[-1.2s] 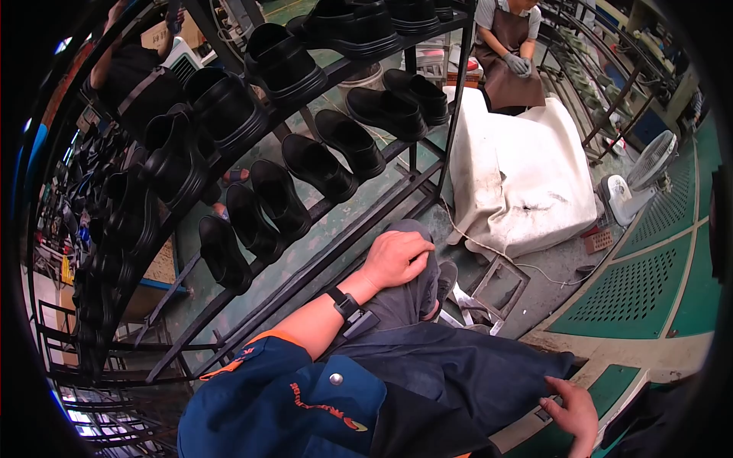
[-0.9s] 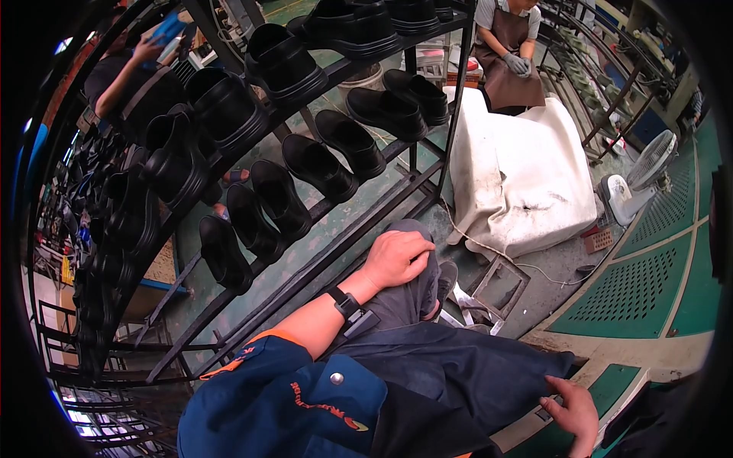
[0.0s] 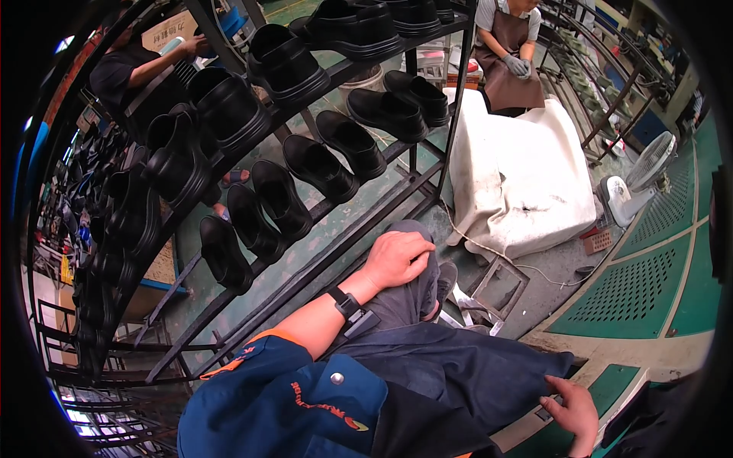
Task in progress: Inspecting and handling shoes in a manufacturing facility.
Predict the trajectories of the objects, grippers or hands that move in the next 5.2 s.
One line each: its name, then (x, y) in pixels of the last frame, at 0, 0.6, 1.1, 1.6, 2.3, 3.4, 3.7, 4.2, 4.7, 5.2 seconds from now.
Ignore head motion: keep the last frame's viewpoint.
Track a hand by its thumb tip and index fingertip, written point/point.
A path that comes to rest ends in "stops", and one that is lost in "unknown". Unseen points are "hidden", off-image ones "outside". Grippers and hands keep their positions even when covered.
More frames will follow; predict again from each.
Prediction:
black shoe: hidden hidden hidden hidden hidden hidden (529, 424) (461, 347) (448, 341) (442, 342)
left hand: (426, 257)/(430, 250) (425, 256)/(430, 250) (425, 256)/(430, 250) (423, 255)/(428, 248) (431, 251)/(432, 240) (550, 331)/(579, 308) (531, 402)/(555, 388) (471, 322)/(480, 326) (502, 286)/(494, 276) (500, 306)/(503, 315)

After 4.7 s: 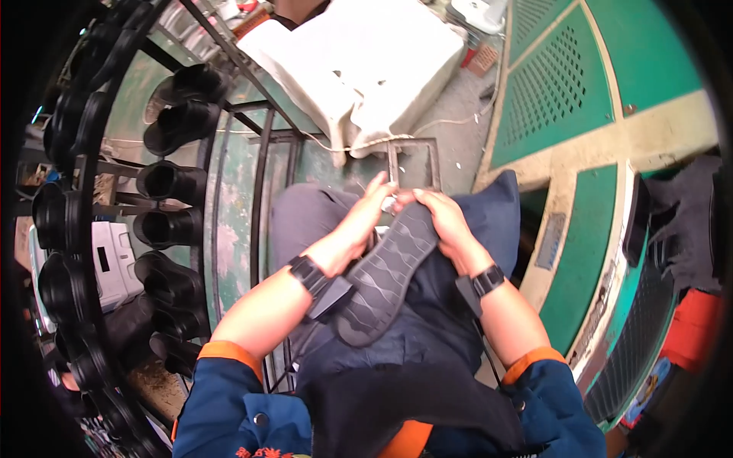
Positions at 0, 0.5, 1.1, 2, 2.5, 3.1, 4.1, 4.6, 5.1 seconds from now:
black shoe: (387, 273) (379, 281) (378, 277) (373, 294) (394, 244) (288, 297) (183, 396) hidden hidden
olive-green shoe last: hidden hidden hidden hidden (450, 244) (340, 42) stops
black shoe: (659, 250) (659, 250) (659, 250) (659, 250) (659, 250) (659, 250) (659, 250) (659, 250) (664, 234)
left hand: (393, 183)/(385, 173) (409, 202)/(421, 205) (399, 196)/(412, 199) (343, 311)/(378, 305) (312, 333)/(342, 246) (283, 359)/(222, 301) (192, 336)/(184, 323) (307, 216)/(313, 206) (315, 215)/(315, 203)
right hand: (420, 193)/(403, 200) (405, 213)/(392, 211) (418, 198)/(402, 201) (411, 180)/(389, 191) (457, 225)/(426, 226) (355, 208)/(312, 242) (337, 132)/(318, 140) (675, 284)/(671, 274) (655, 216)/(670, 224)

